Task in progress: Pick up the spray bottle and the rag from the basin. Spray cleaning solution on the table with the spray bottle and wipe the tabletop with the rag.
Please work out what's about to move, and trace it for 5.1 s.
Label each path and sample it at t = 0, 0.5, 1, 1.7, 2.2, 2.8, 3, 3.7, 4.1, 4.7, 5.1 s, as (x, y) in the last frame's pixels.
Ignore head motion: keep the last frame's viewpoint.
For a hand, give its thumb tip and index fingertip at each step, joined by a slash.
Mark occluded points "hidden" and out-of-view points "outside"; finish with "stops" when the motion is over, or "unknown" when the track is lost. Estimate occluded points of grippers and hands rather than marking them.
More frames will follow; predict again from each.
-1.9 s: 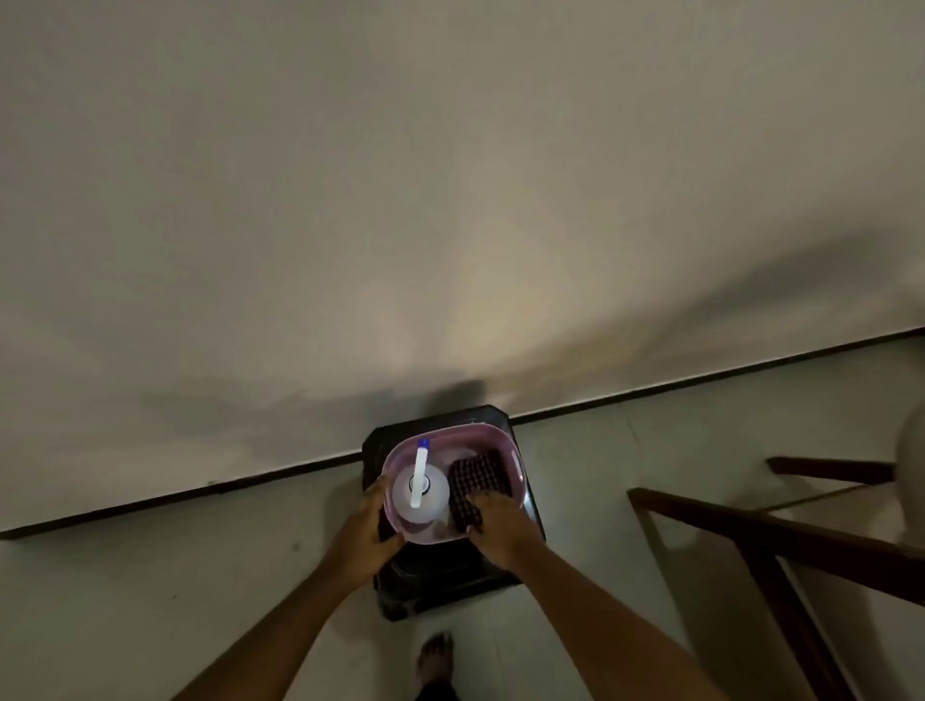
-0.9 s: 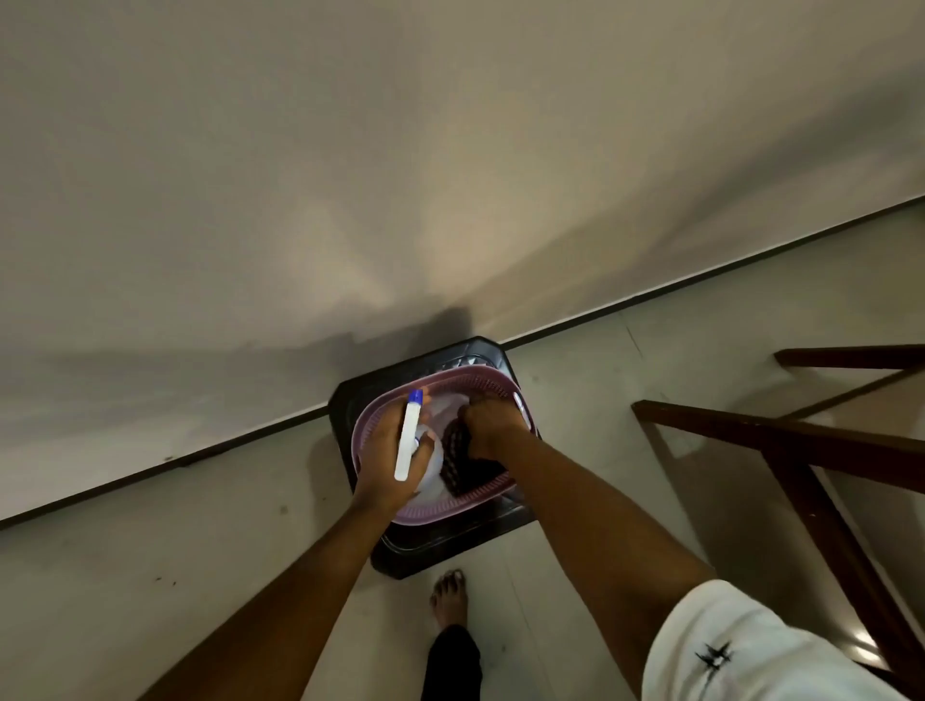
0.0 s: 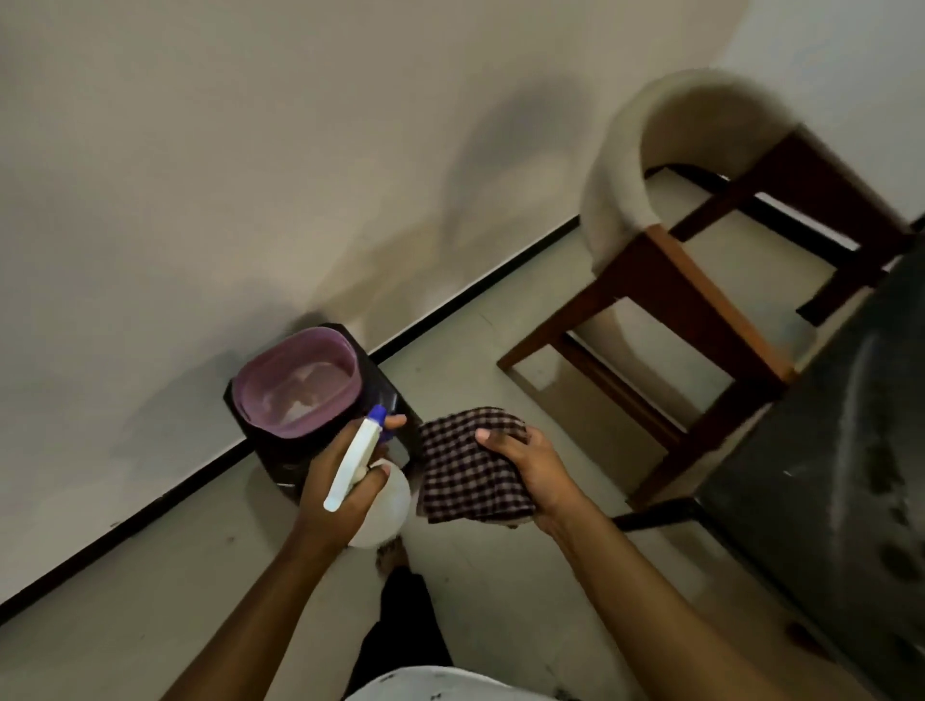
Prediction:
white spray bottle with blue nozzle: (369, 489) outside outside outside outside (729, 642) (733, 628) (740, 594) (735, 575) (726, 565) (752, 564)
checkered rag: (473, 465) outside outside outside (835, 586) (774, 548) (750, 460) (793, 472) (795, 467) (855, 574) (805, 413)
left hand: (395, 466)/(401, 422) outside/(771, 664) outside (825, 654)/(827, 642) (816, 661)/(795, 611) (747, 605)/(724, 558) (747, 590)/(731, 545) (752, 559)/(751, 515) (762, 541)/(737, 501) (756, 532)/(726, 493) (786, 532)/(754, 491)
right hand: (468, 435)/(472, 424) outside/(834, 680) outside outside (808, 654)/(777, 544) (757, 589)/(727, 529) (724, 478)/(715, 427) (764, 492)/(759, 437) (760, 486)/(764, 432) (813, 592)/(809, 532) (768, 416)/(783, 381)

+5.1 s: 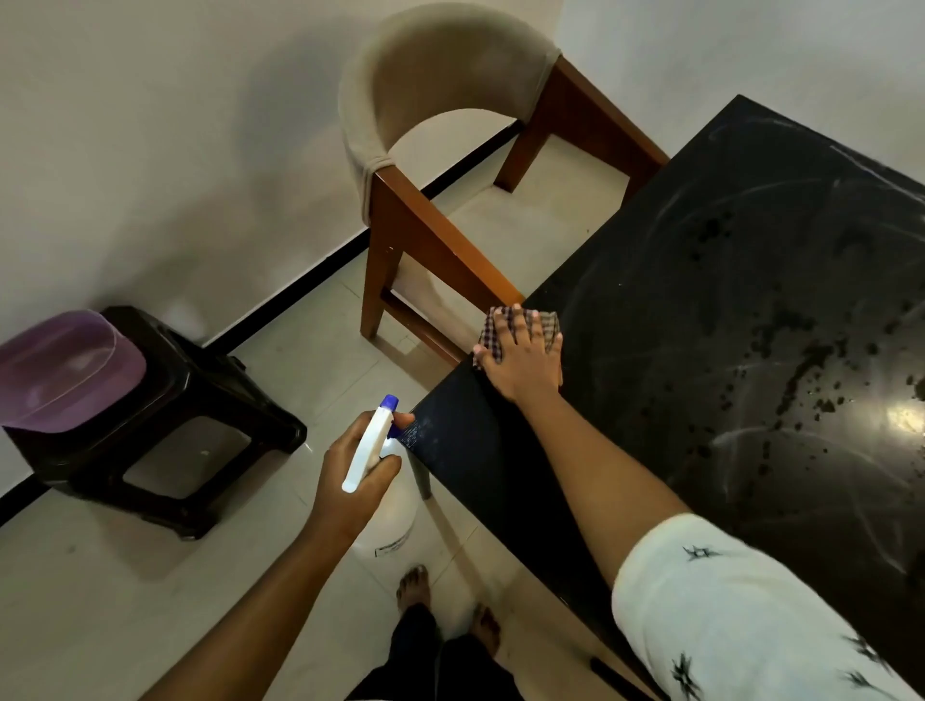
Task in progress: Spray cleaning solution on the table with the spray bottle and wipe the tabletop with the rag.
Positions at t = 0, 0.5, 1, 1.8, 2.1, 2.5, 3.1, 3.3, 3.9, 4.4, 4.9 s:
white spray bottle with blue nozzle: (379, 484) (378, 472) (380, 480) (448, 549) (485, 577) (500, 612) (525, 637) (548, 671) outside outside outside
checkered rag: (517, 338) (513, 405) (510, 469) (565, 530) (565, 406) (597, 574) (595, 471) (618, 571) outside outside outside
left hand: (404, 449)/(402, 415) (406, 440)/(407, 406) (408, 440)/(409, 416) (468, 514)/(467, 478) (495, 533)/(495, 495) (509, 569)/(501, 523) (534, 591)/(528, 545) (550, 624)/(560, 578) outside/(677, 682) outside outside
right hand: (479, 344)/(504, 310) (471, 415)/(497, 371) (455, 489)/(491, 435) (518, 561)/(536, 498) (521, 424)/(544, 376) (557, 632)/(563, 545) (568, 500)/(562, 448) (598, 601)/(570, 551) outside/(820, 674) outside outside

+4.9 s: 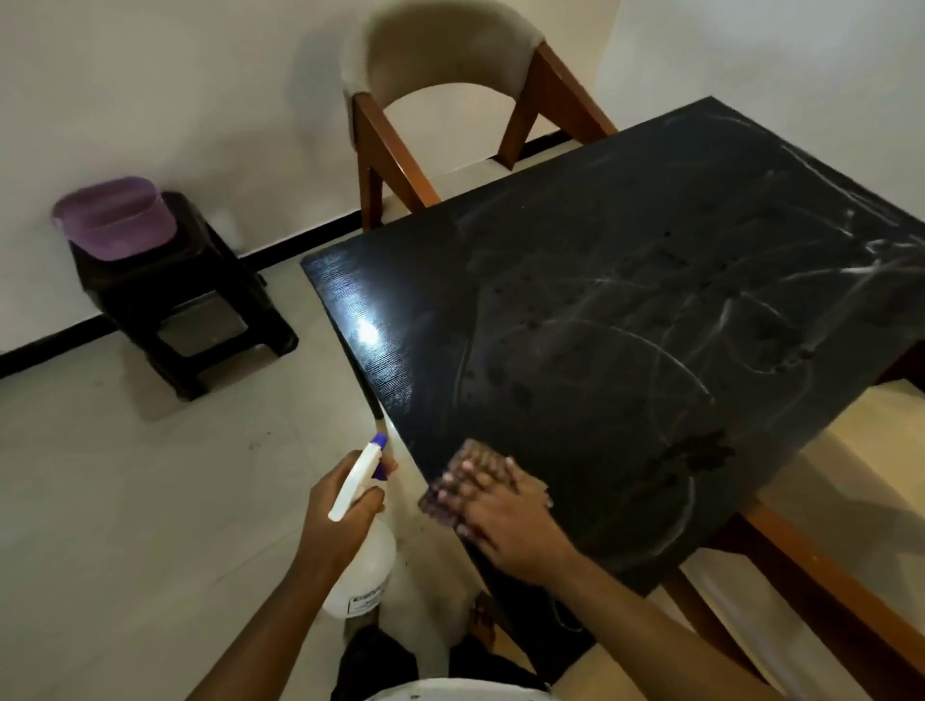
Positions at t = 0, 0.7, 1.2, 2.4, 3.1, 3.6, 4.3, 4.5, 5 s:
white spray bottle with blue nozzle: (358, 533) (361, 488) (367, 475) (401, 516) (409, 562) (408, 615) (423, 628) (421, 635) (418, 649)
checkered rag: (480, 487) (471, 467) (467, 390) (530, 408) (568, 457) (552, 611) (594, 569) (626, 542) (637, 556)
left hand: (383, 489)/(390, 464) (369, 451)/(378, 422) (375, 440)/(383, 411) (416, 472)/(410, 447) (430, 517)/(427, 486) (436, 572)/(429, 529) (461, 576)/(450, 544) (449, 589)/(447, 537) (451, 600)/(464, 554)
right hand: (465, 520)/(443, 484) (449, 514)/(438, 473) (432, 422)/(438, 372) (503, 429)/(505, 382) (541, 486)/(543, 431) (529, 658)/(519, 581) (561, 592)/(568, 530) (586, 550)/(606, 500) (598, 562)/(622, 518)

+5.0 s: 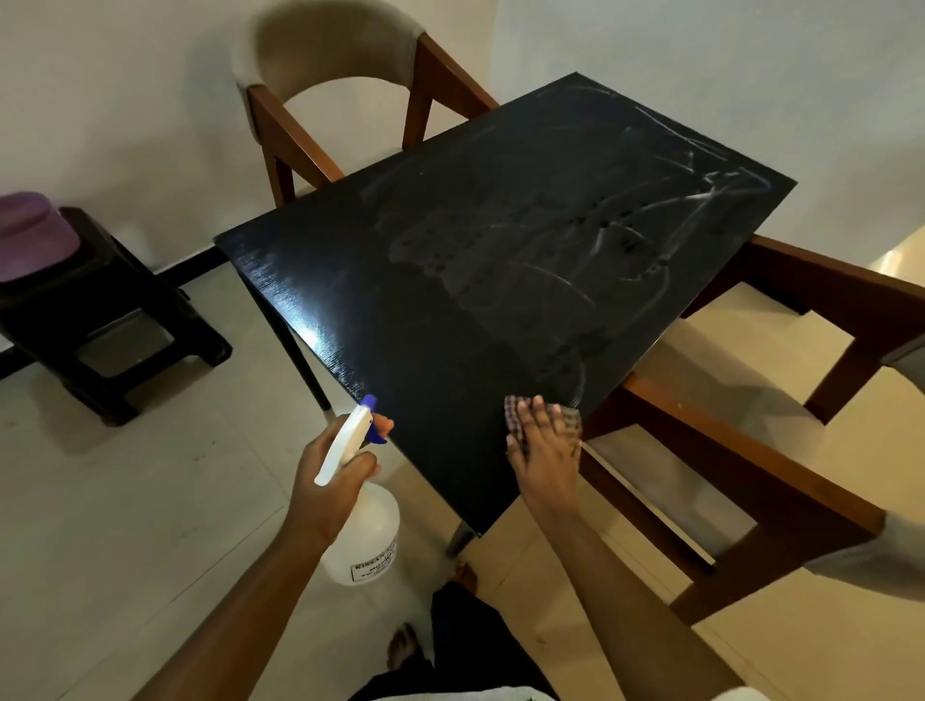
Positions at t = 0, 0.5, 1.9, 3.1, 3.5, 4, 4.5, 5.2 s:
white spray bottle with blue nozzle: (356, 497) (389, 461) (461, 374) (438, 342) (446, 332) (444, 329) (398, 279) (369, 252)
checkered rag: (542, 426) (571, 473) (538, 347) (541, 398) (509, 288) (514, 361) (491, 275) (469, 256)
left hand: (378, 454)/(385, 423) (413, 406)/(427, 376) (467, 342)/(477, 312) (442, 315)/(430, 289) (443, 306)/(441, 272) (447, 305)/(445, 278) (403, 258)/(390, 234) (375, 231)/(367, 208)
right hand: (512, 438)/(527, 400) (568, 470)/(585, 438) (530, 367)/(517, 332) (529, 424)/(520, 385) (485, 299)/(495, 270) (491, 381)/(493, 342) (462, 285)/(479, 256) (441, 261)/(456, 237)

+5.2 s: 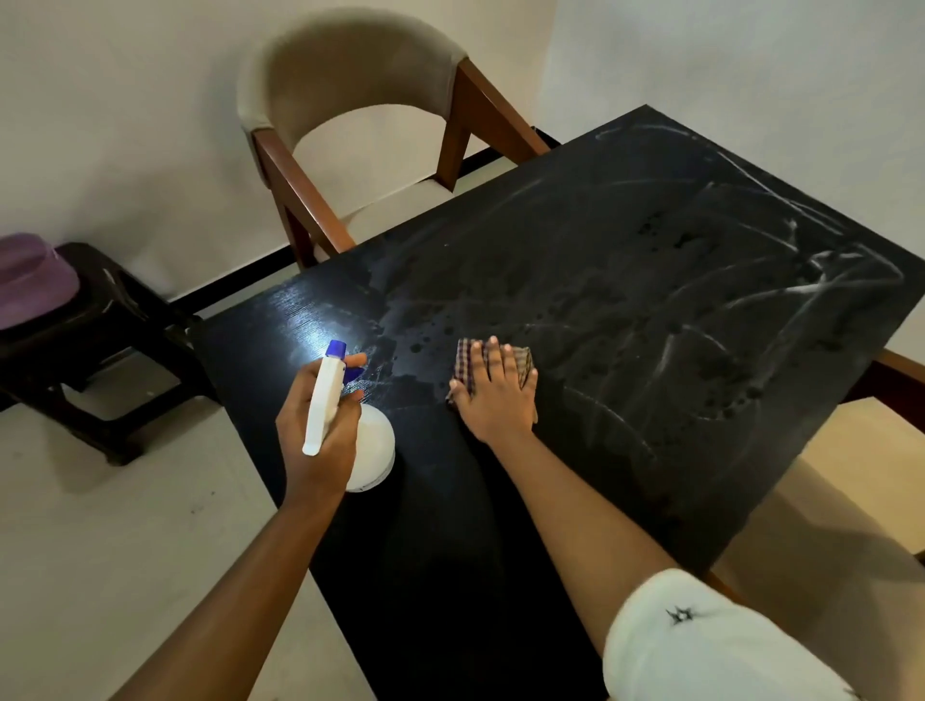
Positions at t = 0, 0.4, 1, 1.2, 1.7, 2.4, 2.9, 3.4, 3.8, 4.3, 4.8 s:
white spray bottle with blue nozzle: (345, 425) (314, 423) (310, 382) (310, 389) (306, 386) (246, 419) (254, 312) (248, 285) stops
checkered rag: (493, 373) (458, 472) (452, 368) (428, 433) (453, 310) (448, 352) (406, 352) (363, 364) (391, 278) (370, 273) (337, 299)
left hand: (356, 393)/(348, 359) (321, 389)/(314, 360) (320, 348)/(314, 320) (320, 355)/(308, 328) (326, 361)/(306, 319) (288, 354)/(295, 353) (255, 273)/(253, 254) (252, 254)/(252, 229) (243, 251)/(231, 230) (250, 260)/(239, 238) (249, 256)/(243, 243)
right hand: (457, 380)/(479, 344) (418, 490)/(442, 434) (416, 376)/(443, 337) (388, 449)/(414, 399) (418, 316)/(444, 287) (410, 359)/(438, 322) (373, 363)/(389, 321) (327, 382)/(343, 336) (359, 282)/(379, 253) (343, 284)/(354, 251) (309, 318)/(312, 283)

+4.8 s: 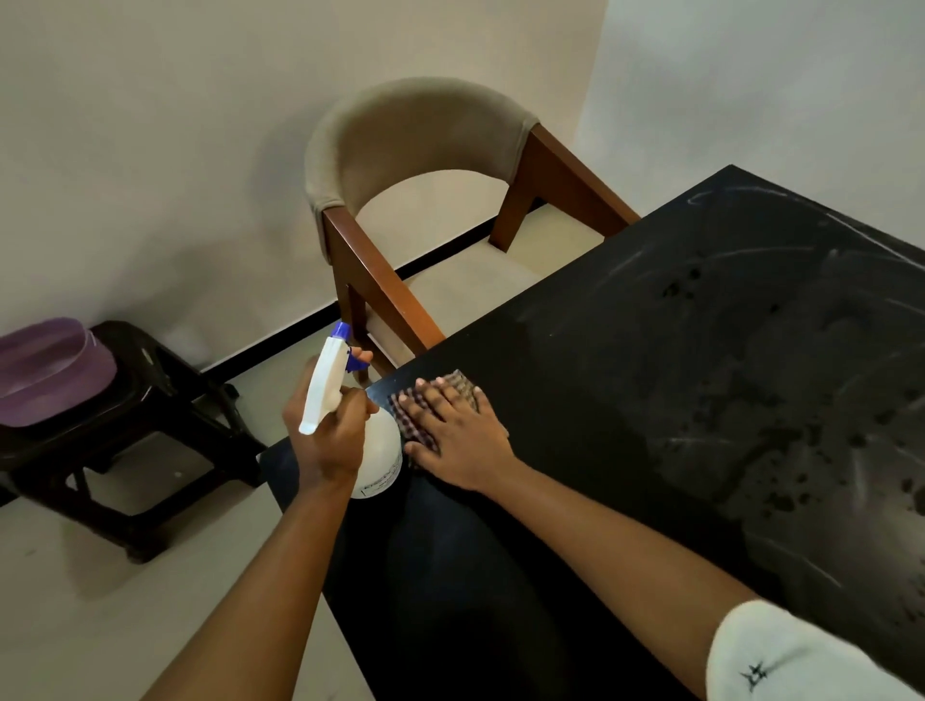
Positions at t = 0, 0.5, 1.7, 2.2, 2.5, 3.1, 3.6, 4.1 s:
white spray bottle with blue nozzle: (350, 421) (353, 417) (370, 408) (540, 609) outside outside outside outside
checkered rag: (438, 412) (484, 412) (499, 563) outside outside outside outside outside
left hand: (360, 386)/(343, 361) (359, 381)/(331, 351) (374, 373)/(356, 353) (534, 530)/(550, 478) outside outside outside outside
right hand: (408, 438)/(406, 391) (448, 429)/(462, 380) (457, 605)/(460, 525) outside/(617, 674) outside outside outside outside/(910, 653)

